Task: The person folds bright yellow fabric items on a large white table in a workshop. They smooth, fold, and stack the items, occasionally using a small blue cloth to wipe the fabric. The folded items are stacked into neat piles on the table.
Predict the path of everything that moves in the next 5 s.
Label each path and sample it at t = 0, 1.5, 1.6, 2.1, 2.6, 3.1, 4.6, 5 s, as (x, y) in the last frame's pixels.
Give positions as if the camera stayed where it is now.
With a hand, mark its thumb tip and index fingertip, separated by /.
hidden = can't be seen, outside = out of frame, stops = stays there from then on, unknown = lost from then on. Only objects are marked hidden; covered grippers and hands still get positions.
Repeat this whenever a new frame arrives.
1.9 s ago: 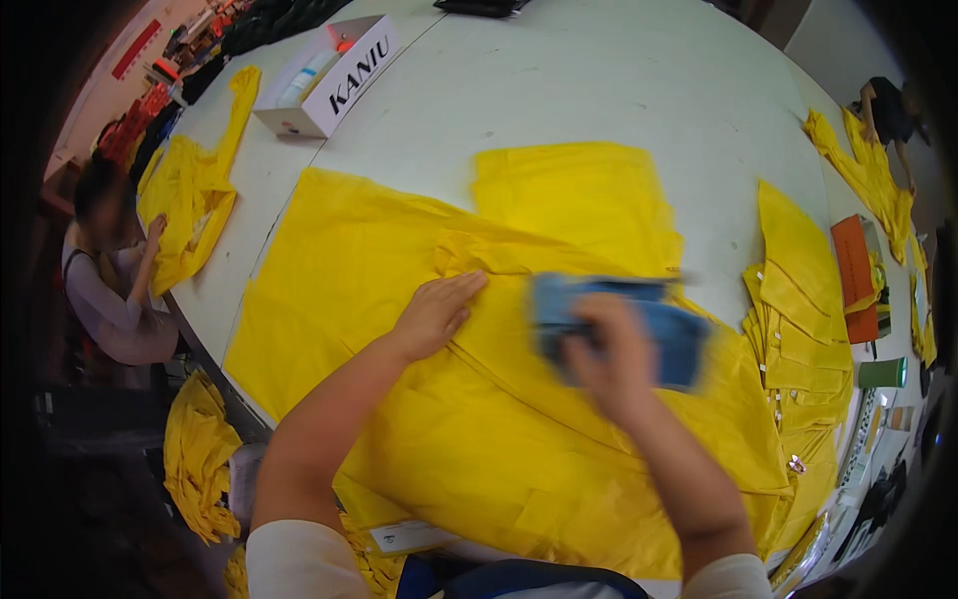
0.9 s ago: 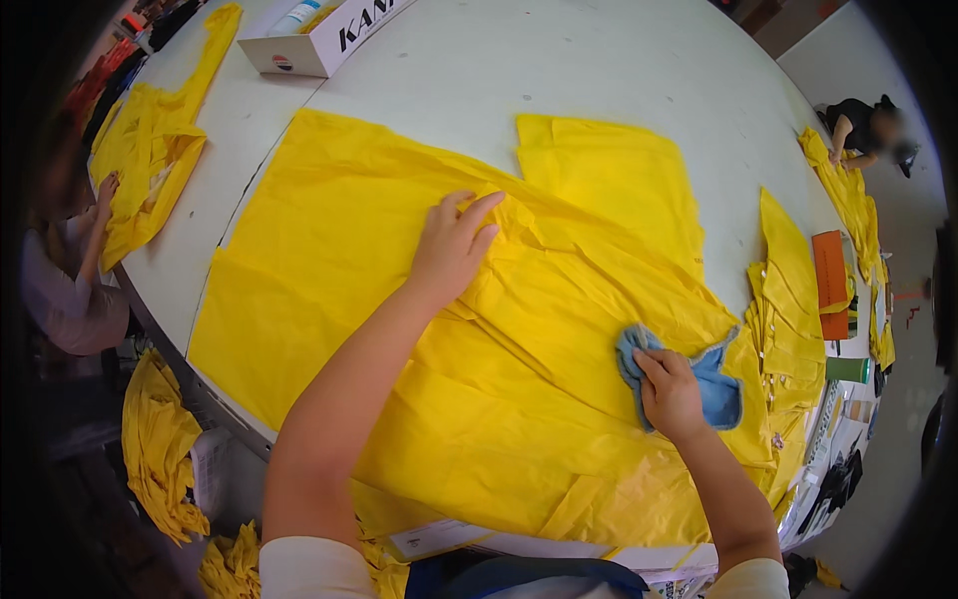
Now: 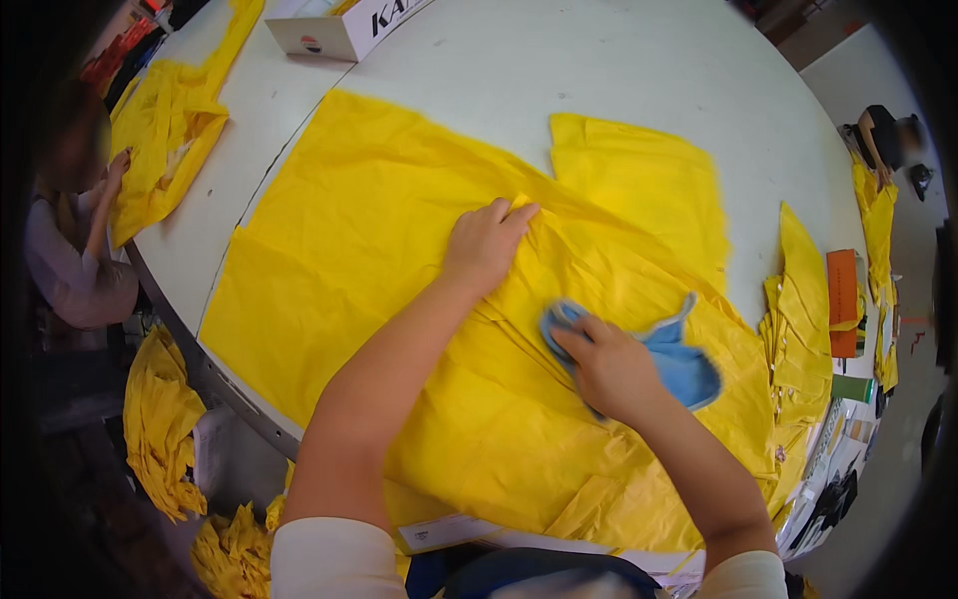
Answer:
large yellow garment: (472, 337) (503, 435) (493, 445) (578, 467) (531, 439) (528, 437) (680, 494) (677, 497)
blue wiping cloth: (644, 356) (833, 331) stops
left hand: (521, 230)/(533, 208) (293, 375)/(289, 384) (298, 404)/(295, 408) (447, 467)/(456, 425) (445, 461)/(459, 422) (272, 369)/(278, 359) (512, 501)/(542, 493) (605, 514)/(628, 479)
right hand: (581, 360)/(557, 333) (708, 538)/(714, 538) (689, 543)/(695, 543) (741, 498)/(752, 482) (676, 514)/(710, 476) (505, 511)/(556, 464) (760, 508)/(756, 517) (753, 506)/(773, 503)

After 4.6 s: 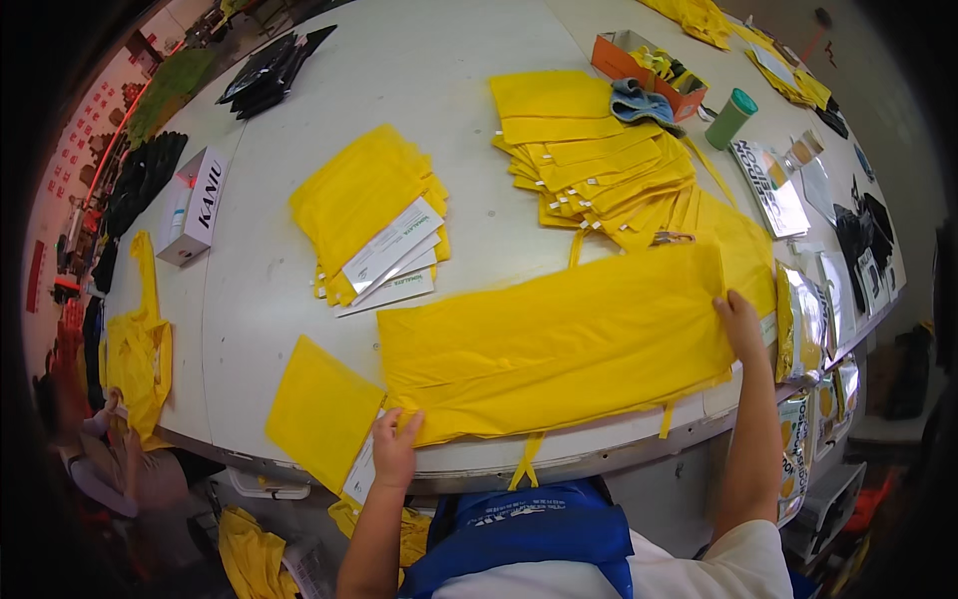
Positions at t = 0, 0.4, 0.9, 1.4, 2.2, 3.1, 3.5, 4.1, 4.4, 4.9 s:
large yellow garment: (557, 347) (548, 352) (557, 358) (666, 331) (630, 330) (632, 336) (619, 334) (615, 336) (594, 379) (592, 384)
yellow straps with tag: (527, 461) (527, 461) (527, 461) (527, 461) (530, 386) (485, 229) (483, 247) stops
left hand: (413, 434)/(419, 412) (479, 404)/(471, 362) (405, 389)/(395, 367) (652, 385)/(642, 320) (531, 393)/(507, 360) (494, 289)/(490, 241) (596, 396)/(581, 385) (606, 375)/(586, 356) (568, 412)/(541, 388) (582, 427)/(579, 405)
right hand: (714, 302)/(724, 313) (693, 306)/(713, 284) (541, 351)/(556, 317) (589, 339)/(589, 317) (695, 338)/(717, 316) (694, 347)/(696, 330) (684, 356)/(703, 329) (655, 313)/(665, 289) (640, 362)/(642, 336) (638, 370)/(626, 356)

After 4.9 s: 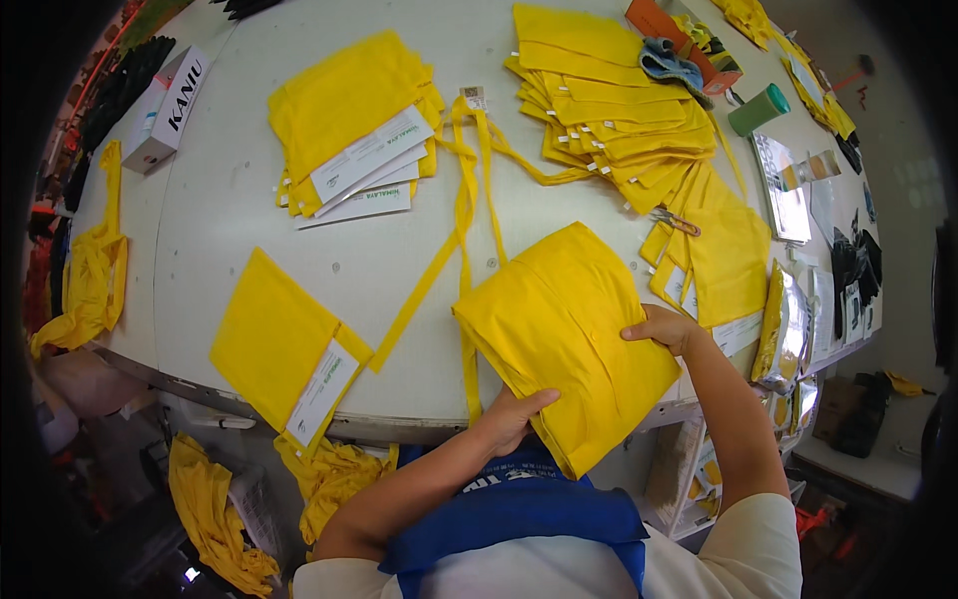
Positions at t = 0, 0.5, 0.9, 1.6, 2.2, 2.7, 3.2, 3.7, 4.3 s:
large yellow garment: (569, 341) (557, 335) (558, 336) (555, 331) (562, 344) (554, 343) (567, 342) (479, 335) (333, 385)
yellow pouch with white label: (289, 350) (289, 350) (289, 350) (289, 350) (289, 350) (289, 350) (289, 350) (289, 350) (269, 338)
small thread snips: (675, 222) (675, 222) (670, 229) (565, 396) (657, 282) stops
left hand: (556, 390)/(552, 363) (546, 410)/(536, 399) (534, 410)/(530, 407) (531, 412)/(525, 401) (528, 383)/(525, 360) (555, 382)/(547, 366) (551, 403)/(562, 394) (490, 439)/(470, 369) (299, 408)/(295, 392)
right hand: (622, 336)/(607, 317) (635, 299)/(639, 276) (671, 242)/(673, 228) (588, 394)/(583, 377) (623, 329)/(611, 310) (605, 368)/(602, 330) (589, 397)/(614, 330) (484, 365)/(464, 314) (382, 399)/(349, 342)

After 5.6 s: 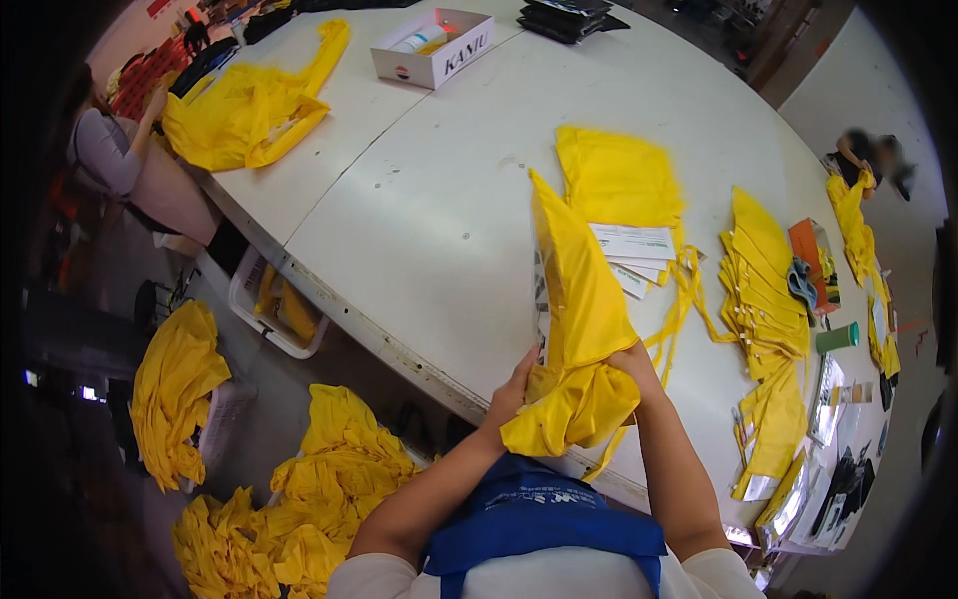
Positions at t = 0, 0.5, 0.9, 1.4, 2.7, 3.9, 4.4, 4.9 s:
large yellow garment: (573, 407) (563, 411) (557, 429) (559, 446) (525, 398) (568, 416) (572, 427) (576, 421)
yellow pouch with white label: (576, 285) (561, 319) (546, 328) (561, 347) (601, 401) (620, 434) (630, 448) (632, 446)
left hand: (553, 398)/(535, 349) (516, 389)/(542, 390) (551, 422)/(553, 396) (540, 433)/(523, 402) (508, 362)/(489, 329) (556, 414)/(557, 397) (572, 407)/(577, 406) (567, 398)/(563, 394)
right hand: (596, 350)/(596, 319) (589, 345)/(593, 323) (551, 382)/(548, 353) (548, 383)/(551, 350) (624, 360)/(646, 333) (596, 410)/(579, 374) (604, 418)/(597, 391) (612, 399)/(612, 376)

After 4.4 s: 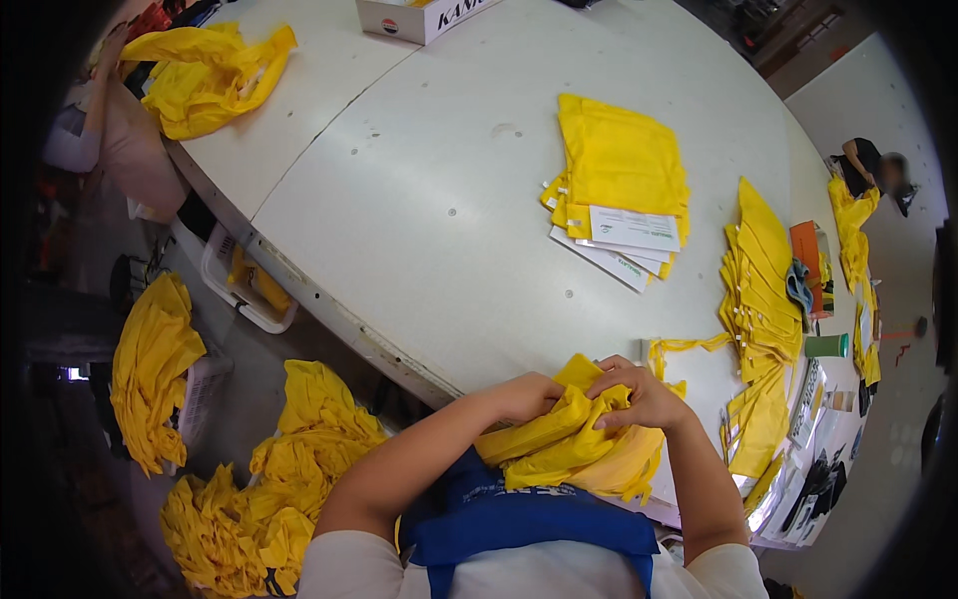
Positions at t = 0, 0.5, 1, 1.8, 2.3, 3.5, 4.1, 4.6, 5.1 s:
large yellow garment: (561, 434) (565, 426) (566, 425) (601, 427) (556, 435) (583, 398) (654, 417) (654, 417) (477, 376)
yellow pouch with white label: (621, 461) (621, 457) (623, 454) (603, 329) (549, 327) (538, 287) (537, 287) (537, 287) (469, 284)
yellow straps with tag: (666, 352) (666, 352) (666, 352) (666, 352) (631, 381) hidden (793, 374) (835, 367) (793, 359)
left hand: (561, 409)/(565, 406) (555, 396)/(551, 391) (560, 393)/(558, 381) (569, 390)/(566, 369) (498, 416)/(484, 362) (547, 357)/(521, 283) (772, 396)/(779, 385) (688, 374)/(712, 330) (397, 356)/(374, 342)
right hand: (597, 429)/(590, 398) (605, 407)/(606, 381) (596, 396)/(595, 369) (642, 383)/(660, 363) (622, 412)/(645, 382) unknown

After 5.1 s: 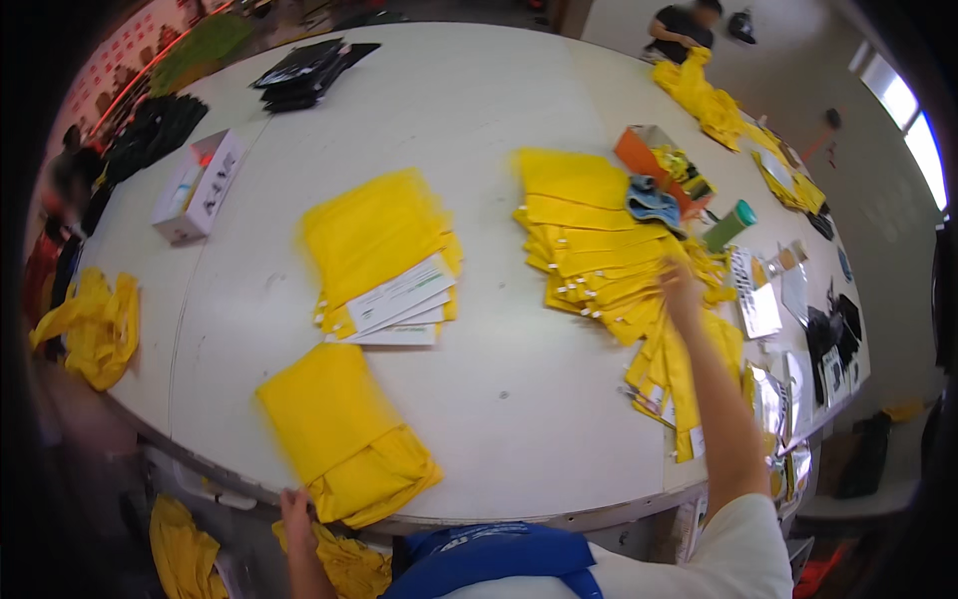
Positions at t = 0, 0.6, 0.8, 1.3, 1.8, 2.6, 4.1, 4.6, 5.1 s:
large yellow garment: (374, 476) (409, 519) (420, 536) (412, 468) (433, 502) (436, 506) (431, 501) (435, 494) (426, 496)
yellow pouch with white label: (326, 407) (370, 439) (393, 457) (491, 481) (502, 523) (500, 520) (498, 510) (500, 502) (485, 475)
left hand: (300, 489)/(288, 483) (388, 525)/(381, 494) (394, 533)/(376, 500) (404, 441)/(410, 426) (441, 467)/(457, 454) (448, 480)/(451, 467) (435, 441)/(432, 435) (431, 459)/(430, 452) (409, 482)/(423, 481)
right hand: (661, 284)/(664, 264) (441, 469)/(440, 445) (468, 507)/(472, 483) (484, 541)/(478, 527) (472, 467)/(468, 433) (479, 495)/(464, 457) (457, 457)/(457, 441) (465, 431)/(478, 409) (467, 477)/(471, 445)

